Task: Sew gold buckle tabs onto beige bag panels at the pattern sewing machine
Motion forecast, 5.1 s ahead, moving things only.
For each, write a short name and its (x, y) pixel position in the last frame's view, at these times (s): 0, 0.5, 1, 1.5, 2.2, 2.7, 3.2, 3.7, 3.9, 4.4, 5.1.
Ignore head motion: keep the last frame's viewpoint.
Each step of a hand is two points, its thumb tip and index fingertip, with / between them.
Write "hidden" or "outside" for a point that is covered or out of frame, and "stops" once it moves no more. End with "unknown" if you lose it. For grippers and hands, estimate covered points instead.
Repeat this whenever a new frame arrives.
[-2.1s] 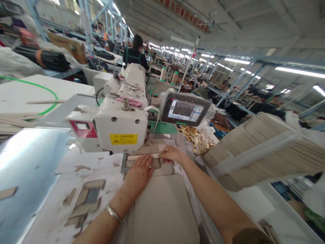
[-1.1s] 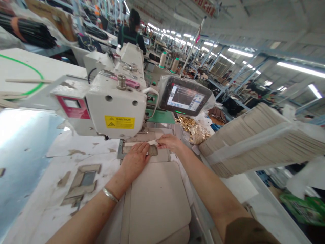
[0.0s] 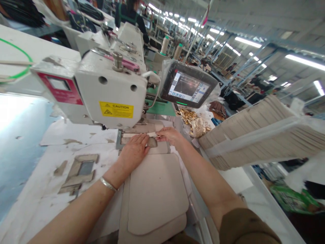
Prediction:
beige bag panel: (159, 146) (160, 147) (160, 146) (163, 146) (153, 146) (152, 147) (137, 148) (119, 148) (123, 145) (141, 143) (153, 143)
beige strap tab with gold buckle: (147, 135) (147, 135) (147, 135) (144, 134) (144, 134) (144, 133) (128, 133) (107, 132) (113, 131) (134, 132) (144, 131)
left hand: (149, 146)/(149, 136) (149, 146)/(149, 136) (149, 146)/(149, 136) (155, 146)/(156, 137) (132, 148)/(129, 138) (133, 146)/(127, 142) (120, 145)/(109, 143) (99, 143)/(88, 142) (105, 142)/(95, 140) (118, 152)/(118, 148) (148, 167)/(148, 160)
right hand: (154, 134)/(158, 133) (156, 134)/(158, 132) (156, 134)/(158, 133) (156, 136)/(156, 134) (157, 136)/(157, 134) (157, 135)/(158, 134) (143, 136)/(144, 135) (126, 136)/(127, 136) (130, 134)/(131, 134) (148, 133)/(149, 131) (156, 133)/(157, 133)

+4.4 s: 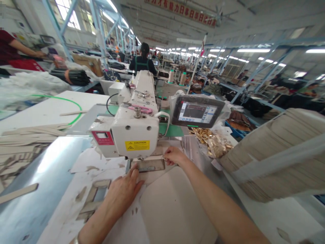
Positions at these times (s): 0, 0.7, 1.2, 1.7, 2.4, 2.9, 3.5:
beige bag panel: (158, 169) (169, 169) (182, 165) outside stops
beige bag panel: (170, 205) (170, 205) (200, 220) (203, 238) (179, 170) (164, 167) (162, 168)
beige strap tab with gold buckle: (151, 158) (160, 157) (179, 159) (214, 193) outside stops
left hand: (139, 180)/(138, 176) (167, 197)/(166, 188) (173, 199)/(179, 199) (175, 209)/(177, 210) (165, 209)/(167, 194) (158, 210)/(154, 189) (158, 203)/(158, 186)
right hand: (164, 157)/(165, 155) (172, 156)/(173, 157) (189, 156)/(187, 156) outside/(287, 227) (191, 160)/(187, 159) (175, 156)/(173, 155) (180, 196)/(176, 178)

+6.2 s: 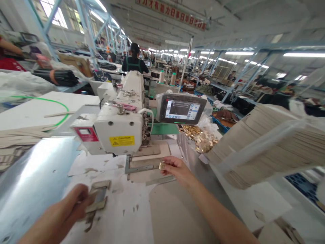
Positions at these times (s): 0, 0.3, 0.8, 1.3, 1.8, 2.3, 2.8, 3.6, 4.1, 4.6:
beige strap tab: (86, 201) (141, 179) (147, 180) (155, 171) (150, 159) (148, 157) (150, 157) stops
gold buckle: (162, 167) (153, 173) (152, 176) (155, 167) (157, 161) (158, 156) (163, 155) (163, 153) (164, 155) (164, 156)
left hand: (103, 195)/(96, 201) (141, 179)/(139, 183) (148, 180)/(153, 178) (156, 170)/(159, 168) (155, 169)/(152, 157) (153, 169)/(149, 157) (153, 169)/(152, 157) unknown
right hand: (164, 166)/(162, 162) (156, 175)/(156, 172) (155, 179)/(156, 177) (161, 174)/(156, 164) (158, 157)/(163, 160) (155, 156)/(160, 158) (160, 157)/(163, 160) (160, 154)/(163, 156) stops

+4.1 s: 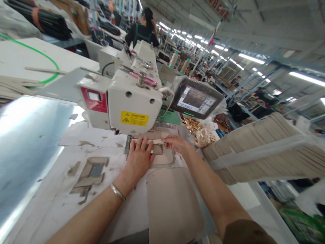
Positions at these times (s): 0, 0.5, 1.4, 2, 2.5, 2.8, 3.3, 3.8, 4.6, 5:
beige bag panel: (158, 152) (158, 152) (162, 151) (161, 151) (142, 150) (129, 148) (145, 148) (157, 148) (181, 150) (256, 233)
beige bag panel: (174, 204) (174, 204) (174, 204) (174, 204) (174, 204) (174, 204) (174, 204) (174, 204) (174, 204) (193, 203)
beige strap tab: (154, 142) (155, 142) (151, 142) (148, 140) (130, 139) (119, 137) (136, 137) (150, 138) (180, 145) (204, 178)
gold buckle: (166, 142) (165, 143) (164, 143) (162, 142) (146, 142) (137, 140) (151, 139) (165, 140) hidden hidden
left hand: (153, 154)/(153, 142) (153, 153)/(153, 142) (143, 154)/(140, 143) (140, 153)/(133, 146) (125, 152)/(114, 148) (115, 150)/(104, 147) (124, 153)/(122, 144) (135, 164)/(137, 155) (167, 180)/(169, 180) (158, 175)/(169, 168)
right hand: (160, 141)/(165, 141) (161, 142)/(164, 141) (161, 143)/(164, 144) (158, 143)/(160, 143) (142, 143)/(143, 142) (134, 142)/(134, 141) (148, 140)/(149, 140) (161, 140)/(163, 140) (182, 147)/(181, 148) (268, 220)/(273, 224)

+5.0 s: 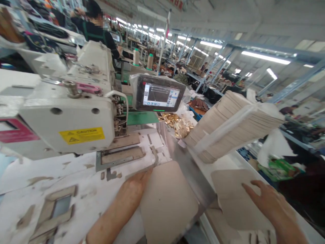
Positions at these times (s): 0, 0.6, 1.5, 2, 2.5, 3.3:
beige bag panel: (239, 197) (227, 205) stops
beige bag panel: (169, 202) (146, 211) (159, 152) (144, 155) (128, 158) (128, 160)
beige bag panel: hidden hidden (153, 206) (145, 212) stops
beige strap tab: (180, 170) (232, 212) stops
left hand: (142, 182)/(152, 171) (124, 186)/(124, 190) (135, 197)/(143, 187) (125, 198)/(130, 184) (129, 195)/(122, 177) (130, 190)/(128, 174)
right hand: (244, 183)/(249, 184) (165, 187)/(161, 171) (173, 145)/(171, 144) unknown

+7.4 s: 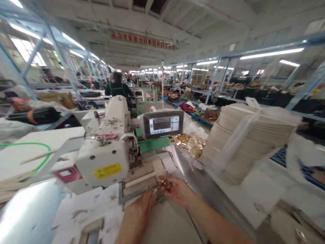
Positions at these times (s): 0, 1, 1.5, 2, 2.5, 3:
beige strap tab: (155, 191) (158, 197) (155, 190) (152, 183) (150, 178) (145, 178)
gold buckle: (166, 184) (161, 193) (160, 186) (159, 180) (159, 174) (156, 173)
left hand: (151, 200)/(155, 195) (154, 206)/(158, 207) unknown
right hand: (166, 180)/(161, 179) (160, 188)/(160, 194) unknown

